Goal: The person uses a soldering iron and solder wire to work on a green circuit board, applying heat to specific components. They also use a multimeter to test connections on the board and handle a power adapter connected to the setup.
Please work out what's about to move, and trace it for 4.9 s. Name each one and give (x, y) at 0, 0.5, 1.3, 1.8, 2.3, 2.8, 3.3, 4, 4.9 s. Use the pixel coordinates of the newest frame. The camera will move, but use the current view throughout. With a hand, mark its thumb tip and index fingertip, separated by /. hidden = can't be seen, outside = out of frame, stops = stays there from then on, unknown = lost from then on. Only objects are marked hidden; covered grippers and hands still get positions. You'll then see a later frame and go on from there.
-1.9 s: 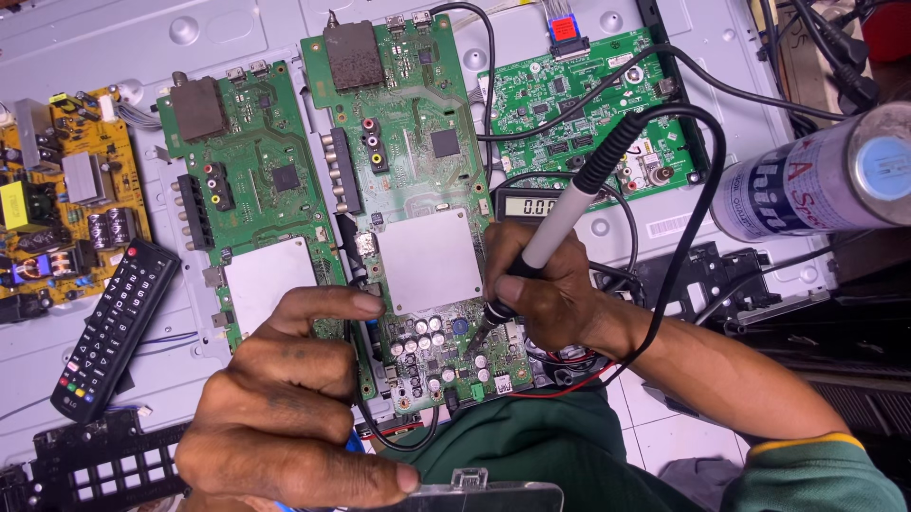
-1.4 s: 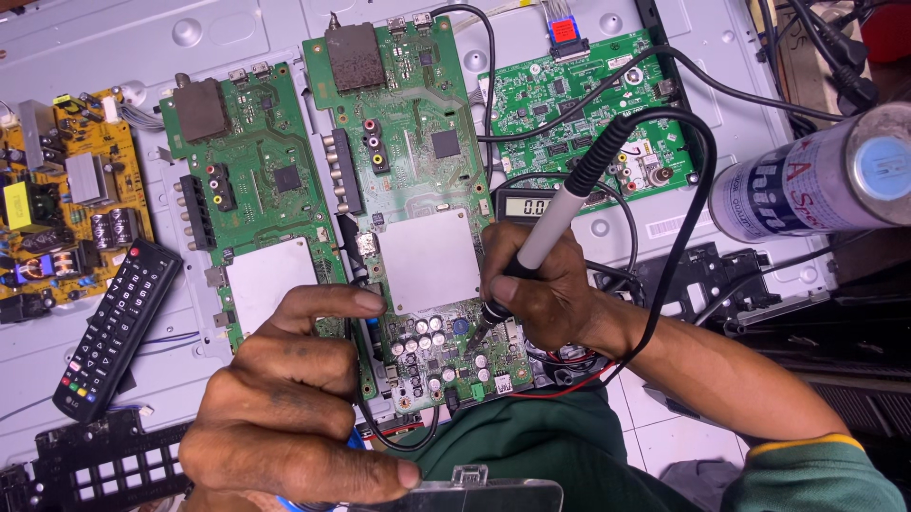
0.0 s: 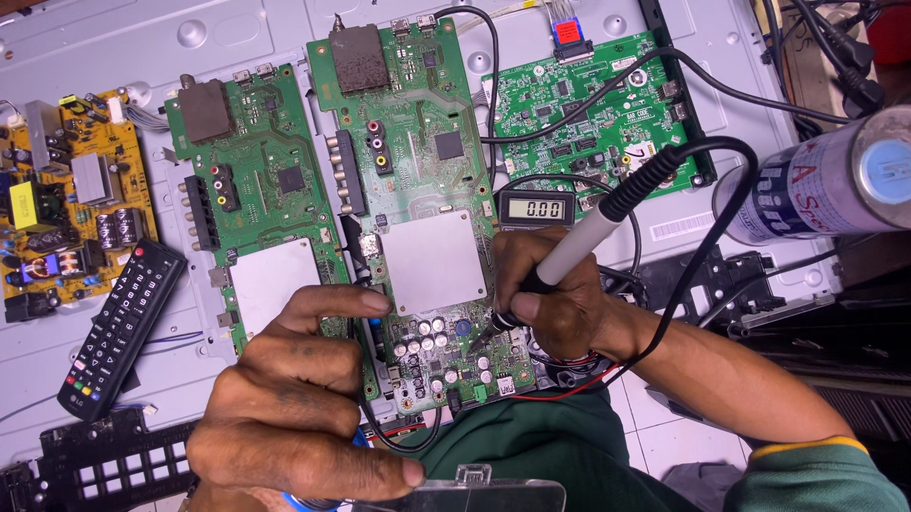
white and black soldering iron: (569, 252) (569, 257) (619, 257) (595, 262) (583, 264) (581, 267) (584, 266) (586, 273) (592, 277)
blue spool of solder wire: (313, 502) (313, 502) (288, 493) (287, 493) (286, 492) (287, 494) (290, 494) stops
left hand: (275, 492)/(411, 483) (285, 488)/(411, 482) (290, 479)/(408, 482) (349, 471)/(411, 480) (301, 481)/(410, 483) (299, 481)/(411, 481) (287, 481)/(411, 479) (295, 482)/(410, 476) (307, 475)/(411, 478)
right hand: (517, 298)/(504, 305) (514, 302)/(501, 311) (540, 288)/(536, 282) (515, 296)/(528, 299) (507, 299)/(521, 302) (507, 302)/(519, 302) (509, 300)/(522, 303) (510, 309)/(522, 309) (519, 311)/(527, 310)

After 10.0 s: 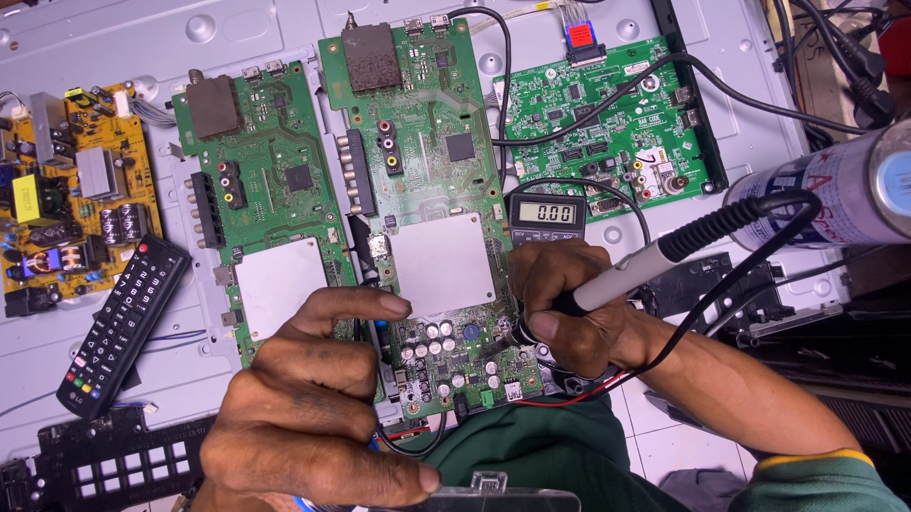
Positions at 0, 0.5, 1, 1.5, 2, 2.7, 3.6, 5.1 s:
white and black soldering iron: (608, 286) (609, 287) (625, 283) (624, 271) (643, 288) (484, 283) (474, 268) (631, 250)
blue spool of solder wire: (312, 505) (312, 504) (314, 504) (317, 504) (307, 507) (320, 497) (319, 492) (327, 483)
clear magnifier lens: (490, 501) (489, 499) (490, 499) (484, 499) (476, 503) (478, 497) (477, 492) (485, 478)
left hand: (323, 492)/(428, 490) (336, 494)/(426, 489) (325, 495)/(431, 492) (308, 492)/(427, 483) (284, 507)/(420, 487) (351, 477)/(424, 475) (337, 474)/(426, 470) (352, 470)/(435, 468)
right hand: (532, 315)/(542, 317) (533, 317)/(540, 318) (545, 313)/(547, 317) (546, 305)/(548, 306) (589, 306)/(548, 255) (474, 354)/(438, 266) (484, 346)/(436, 240) (566, 278)/(536, 275)

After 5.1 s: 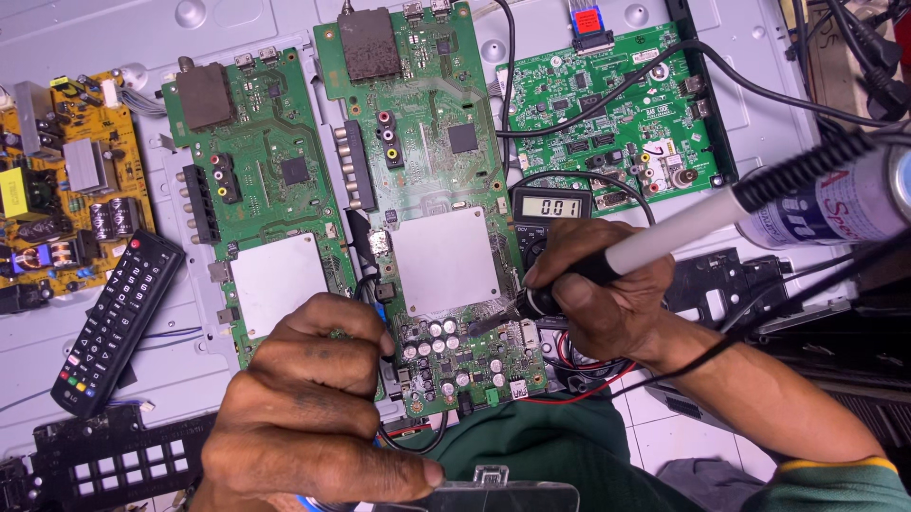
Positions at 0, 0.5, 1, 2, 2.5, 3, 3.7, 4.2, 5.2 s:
white and black soldering iron: (638, 249) (615, 228) (603, 226) (575, 235) (568, 240) (565, 243) (572, 242) (567, 242) (647, 238)
blue spool of solder wire: (319, 503) outside (333, 506) (334, 500) stops
left hand: (345, 494)/(434, 481) (316, 510)/(436, 480) outside/(435, 473) (354, 511)/(437, 474) (349, 511)/(440, 472) outside/(437, 476) (355, 498)/(437, 475) (346, 503)/(437, 475) (364, 492)/(439, 468)
right hand: (570, 278)/(539, 274) (557, 260)/(531, 269) (541, 266)/(522, 280) (518, 277)/(508, 291) (511, 283)/(505, 294) (508, 287)/(506, 296) (513, 284)/(507, 295) (510, 285)/(507, 296) (575, 262)/(544, 260)

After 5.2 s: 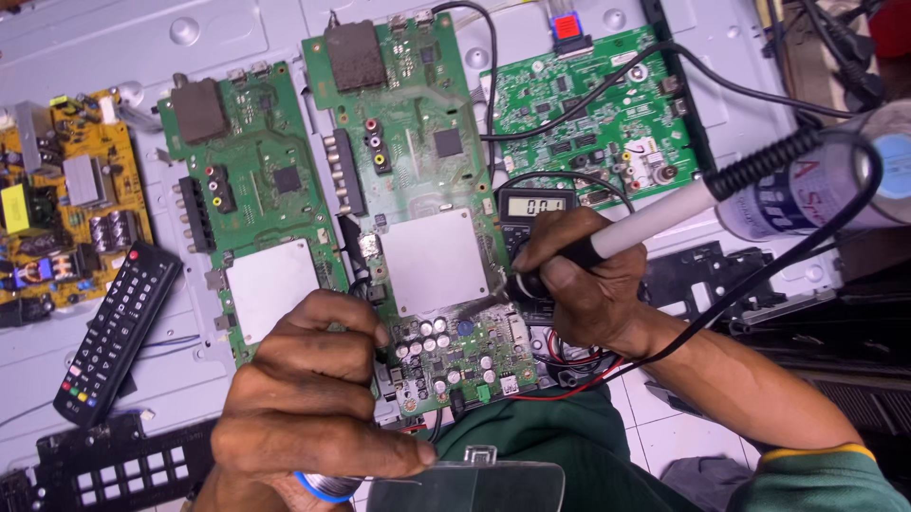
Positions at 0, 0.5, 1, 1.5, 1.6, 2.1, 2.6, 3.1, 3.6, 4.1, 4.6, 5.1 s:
white and black soldering iron: (623, 235) (672, 233) (562, 155) (458, 17) (444, 28) (455, 33) (472, 21) (451, 63) (465, 58) (533, 122) (660, 258) (654, 312)
blue spool of solder wire: (329, 485) (315, 507) outside outside outside (270, 510) (281, 506) (270, 506) (278, 496) (293, 496) (324, 488) (324, 463)
clear magnifier lens: (474, 488) outside outside outside outside outside outside outside outside outside (456, 499) (450, 471)
left hand: (348, 476)/(426, 458) outside/(413, 465) outside/(393, 472) outside/(381, 474) outside/(382, 477) outside/(383, 477) outside/(392, 465) outside/(381, 463) outside/(392, 453) outside/(401, 462) (338, 511)/(412, 460) (334, 494)/(410, 441)
right hand: (556, 260)/(528, 260) (600, 242)/(587, 213) (499, 144)/(481, 95) (408, 10)/outside (405, 30)/(384, 13) (417, 40)/(387, 15) (405, 7)/(423, 21) (417, 73)/(393, 40) (433, 72)/(392, 50) (475, 116)/(457, 66) (570, 267)/(561, 248) (569, 331)/(557, 323)

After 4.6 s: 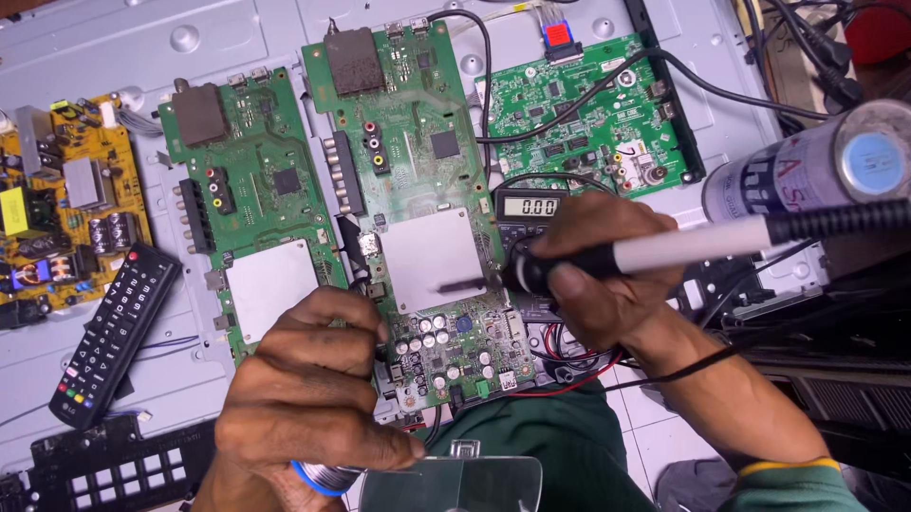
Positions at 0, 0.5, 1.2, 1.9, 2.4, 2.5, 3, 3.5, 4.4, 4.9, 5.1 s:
white and black soldering iron: (648, 253) (643, 306) (640, 307) (592, 360) (592, 366) (587, 364) (575, 356) (571, 357) (570, 360) (604, 363) (629, 353)
blue spool of solder wire: (327, 474) (327, 450) (331, 466) (304, 502) outside outside (305, 493) (305, 491) stops
clear magnifier lens: (455, 484) (449, 456) (454, 482) outside outside outside outside outside stops
left hand: (343, 491)/(412, 450) (339, 473)/(409, 432) outside/(411, 442) outside/(392, 480) outside/(395, 498) outside/(391, 496) outside/(387, 469) outside/(388, 473) outside/(389, 470) outside/(390, 465) outside/(388, 461)
right hand: (562, 263)/(553, 246) (562, 325)/(550, 319) (555, 322)/(546, 317) (510, 358)/(521, 352) (512, 363)/(523, 357) (508, 361)/(522, 355) (500, 353)/(514, 349) (498, 355)/(513, 351) (496, 362)/(508, 353) (519, 364)/(523, 357) (544, 354)/(547, 345)

